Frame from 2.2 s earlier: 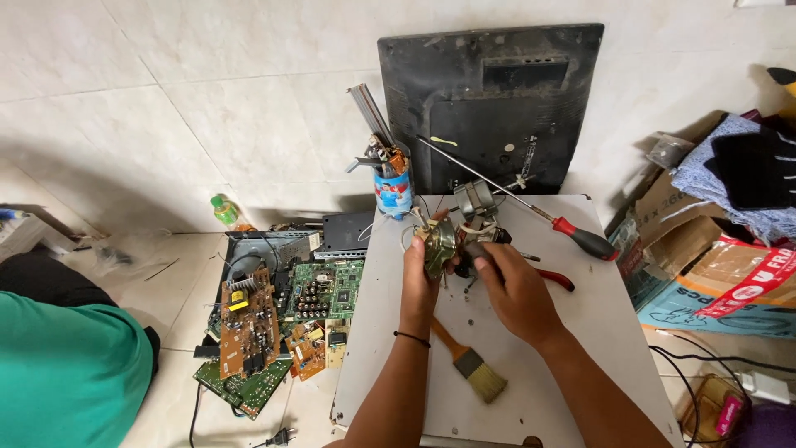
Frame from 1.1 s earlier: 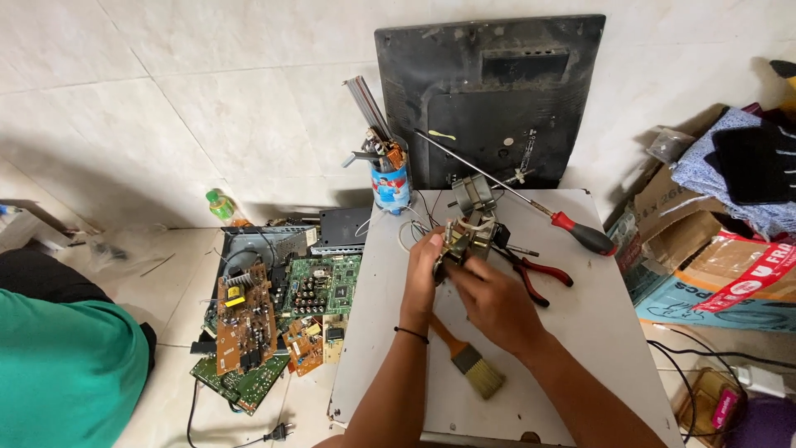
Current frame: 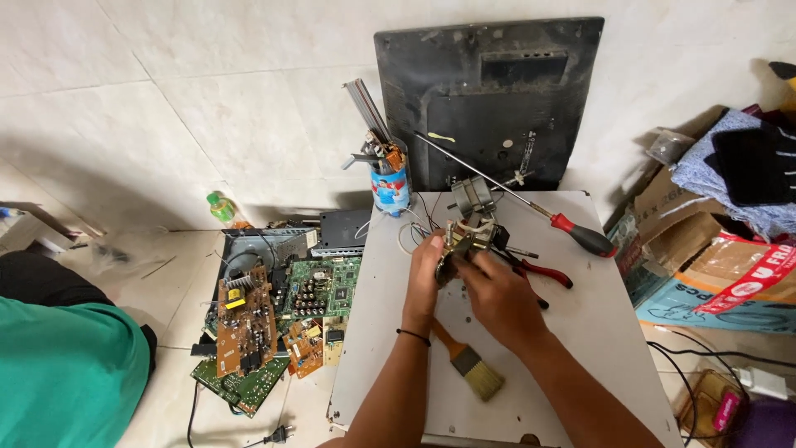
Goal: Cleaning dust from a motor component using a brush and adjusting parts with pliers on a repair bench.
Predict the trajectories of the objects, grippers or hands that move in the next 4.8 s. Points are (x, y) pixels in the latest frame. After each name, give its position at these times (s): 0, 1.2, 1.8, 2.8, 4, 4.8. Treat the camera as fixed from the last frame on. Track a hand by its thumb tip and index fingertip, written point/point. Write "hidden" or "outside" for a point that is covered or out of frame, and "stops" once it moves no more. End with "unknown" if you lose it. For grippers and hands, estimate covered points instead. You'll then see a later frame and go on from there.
small dark strip of sandpaper: (461, 254) (455, 269) (465, 258) (465, 276) stops
right hand: (465, 274)/(455, 270) (453, 278)/(446, 287) (473, 273)/(461, 278) (461, 282)/(454, 293) (458, 284)/(446, 290) (461, 285)/(448, 291)

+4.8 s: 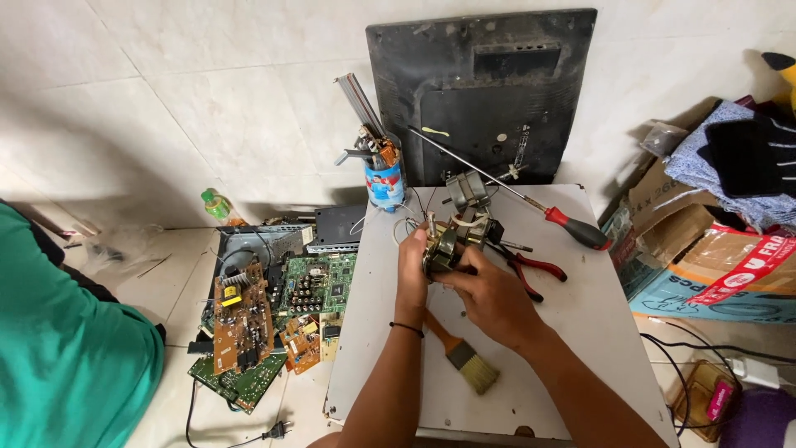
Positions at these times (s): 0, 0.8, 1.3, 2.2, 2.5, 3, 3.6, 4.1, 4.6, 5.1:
brass-colored metal motor housing: (439, 249) (419, 251) (425, 262) (424, 247) (426, 244) (446, 248) (447, 247) (450, 246) stops
small dark strip of sandpaper: (460, 268) (477, 249) (484, 236) (480, 240) (460, 250) (454, 255) (452, 261) hidden hidden hidden
left hand: (423, 229)/(448, 224) (388, 220)/(428, 230) (396, 231)/(445, 231) (407, 234)/(442, 217) (405, 217)/(433, 217) (443, 226)/(440, 233) (431, 233)/(443, 259) (433, 232)/(455, 256) (445, 235)/(461, 250) (437, 234)/(458, 251)
right hand: (455, 279)/(442, 286) (487, 249)/(471, 238) (488, 243)/(480, 231) (481, 251)/(476, 238) (463, 260)/(466, 251) (453, 266)/(454, 264) (463, 271)/(459, 272) (459, 266)/(458, 267) stops

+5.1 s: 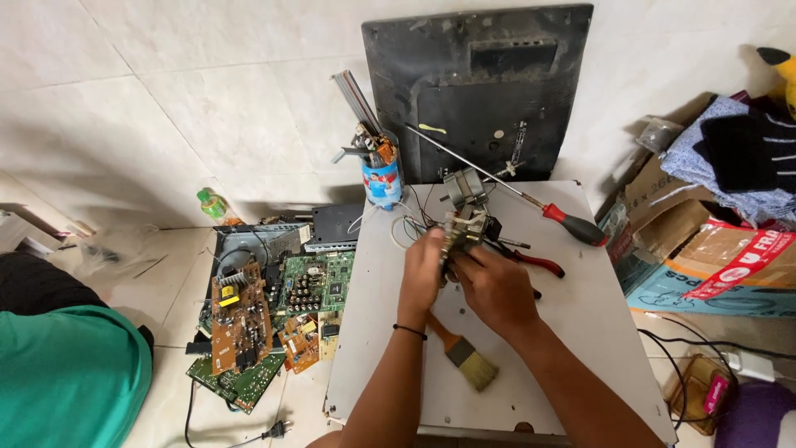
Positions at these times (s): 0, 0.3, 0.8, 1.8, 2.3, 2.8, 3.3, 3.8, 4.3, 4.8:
left hand: (433, 230)/(455, 247) (421, 229)/(442, 246) (415, 229)/(439, 240) (441, 231)/(456, 250) (432, 231)/(450, 249) (419, 227)/(444, 240) (418, 231)/(440, 245) (420, 230)/(444, 245) (427, 233)/(448, 248) (442, 228)/(460, 242)

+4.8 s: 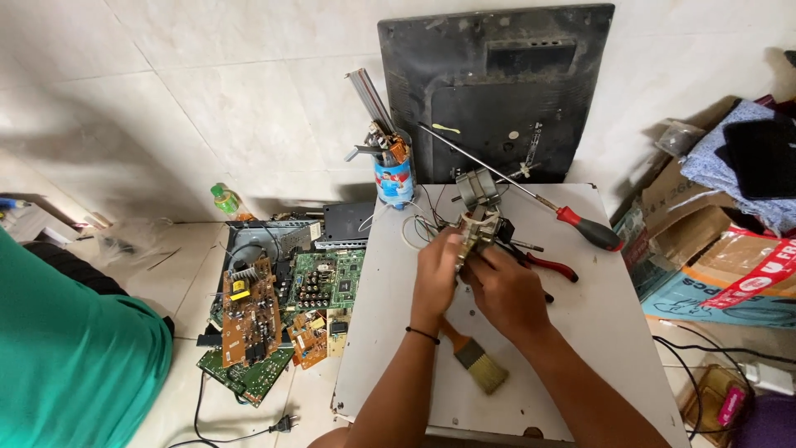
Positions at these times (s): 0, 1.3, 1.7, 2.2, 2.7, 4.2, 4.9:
left hand: (454, 230)/(472, 244) (438, 230)/(454, 250) (440, 233)/(458, 250) (446, 233)/(468, 235) (452, 236)/(472, 241) (454, 237)/(461, 235) (453, 234)/(471, 244)
right hand: (470, 265)/(464, 259) (472, 266)/(468, 257) (457, 275)/(453, 273) (460, 272)/(460, 276) (471, 264)/(468, 267) (471, 270)/(466, 272) (474, 267)/(471, 267)

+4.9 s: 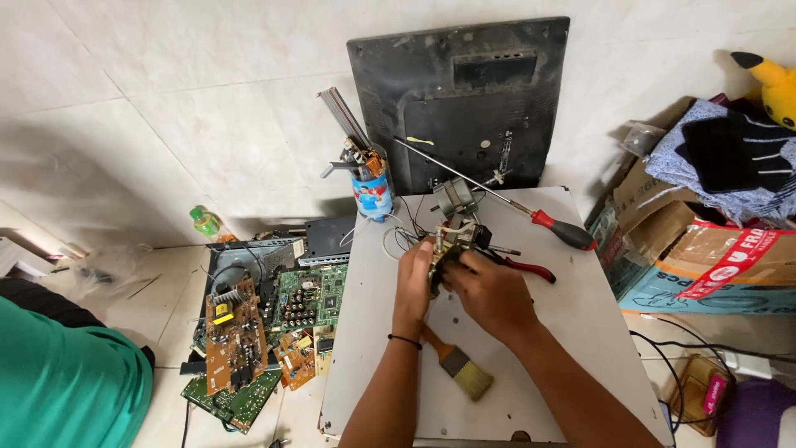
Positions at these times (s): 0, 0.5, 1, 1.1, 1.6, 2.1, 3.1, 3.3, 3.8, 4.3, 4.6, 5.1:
small dark strip of sandpaper: (453, 255) (455, 256) (447, 261) (445, 266) (449, 258) (450, 262) (445, 264) (442, 268) (450, 260) (483, 235) (476, 238) (447, 255)
left hand: (430, 243)/(449, 252) (435, 246)/(444, 243) (432, 244)/(443, 244) (428, 245)/(442, 250) (429, 244)/(446, 256) (431, 247)/(449, 255) (429, 245)/(444, 249) (429, 244)/(440, 241) (432, 247)/(446, 248) (396, 240)/(420, 239) (396, 245)/(419, 247) (408, 232)/(441, 245)
right hand: (452, 274)/(449, 274) (452, 272)/(454, 277) (449, 277)/(454, 288) (448, 282)/(453, 290) (453, 271)/(449, 277) (452, 276)/(451, 285) (445, 282)/(450, 293) (437, 280)/(435, 287) (448, 276)/(450, 282) (492, 239)/(480, 235) (486, 242)/(477, 237) (454, 264)/(449, 249)

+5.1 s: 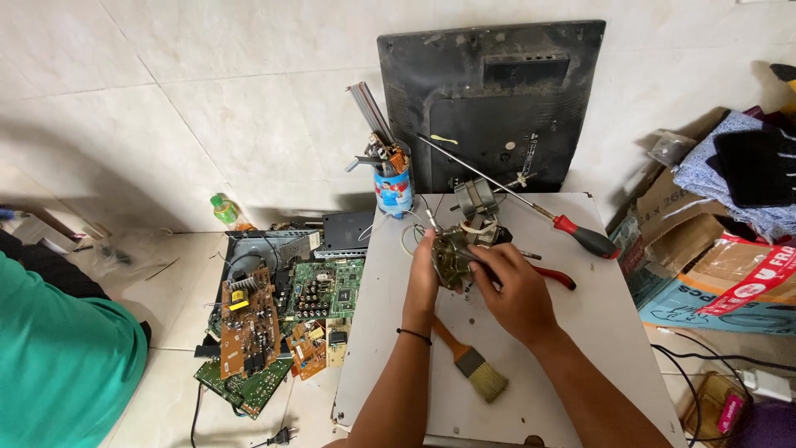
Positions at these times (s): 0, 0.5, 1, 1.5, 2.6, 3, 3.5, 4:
brass-colored metal motor housing: (450, 261) (456, 266) (460, 266) (466, 266) (473, 271) (452, 262) (462, 266) (459, 262)
small dark strip of sandpaper: (468, 254) (465, 254) (469, 252) (474, 254) (480, 257) (503, 237) (472, 253) (467, 263)
left hand: (430, 228)/(461, 244) (442, 244)/(463, 255) (443, 240)/(465, 239) (446, 243)/(463, 233) (459, 246)/(475, 237) (426, 241)/(440, 233) (452, 239)/(467, 232) (458, 241)/(447, 269)
right hand: (475, 263)/(470, 248) (470, 268)/(464, 264) (472, 259)/(477, 254) (474, 259)/(481, 265) (479, 266)/(485, 266) (509, 240)/(511, 243) (475, 258)/(477, 253) (466, 276)/(468, 283)

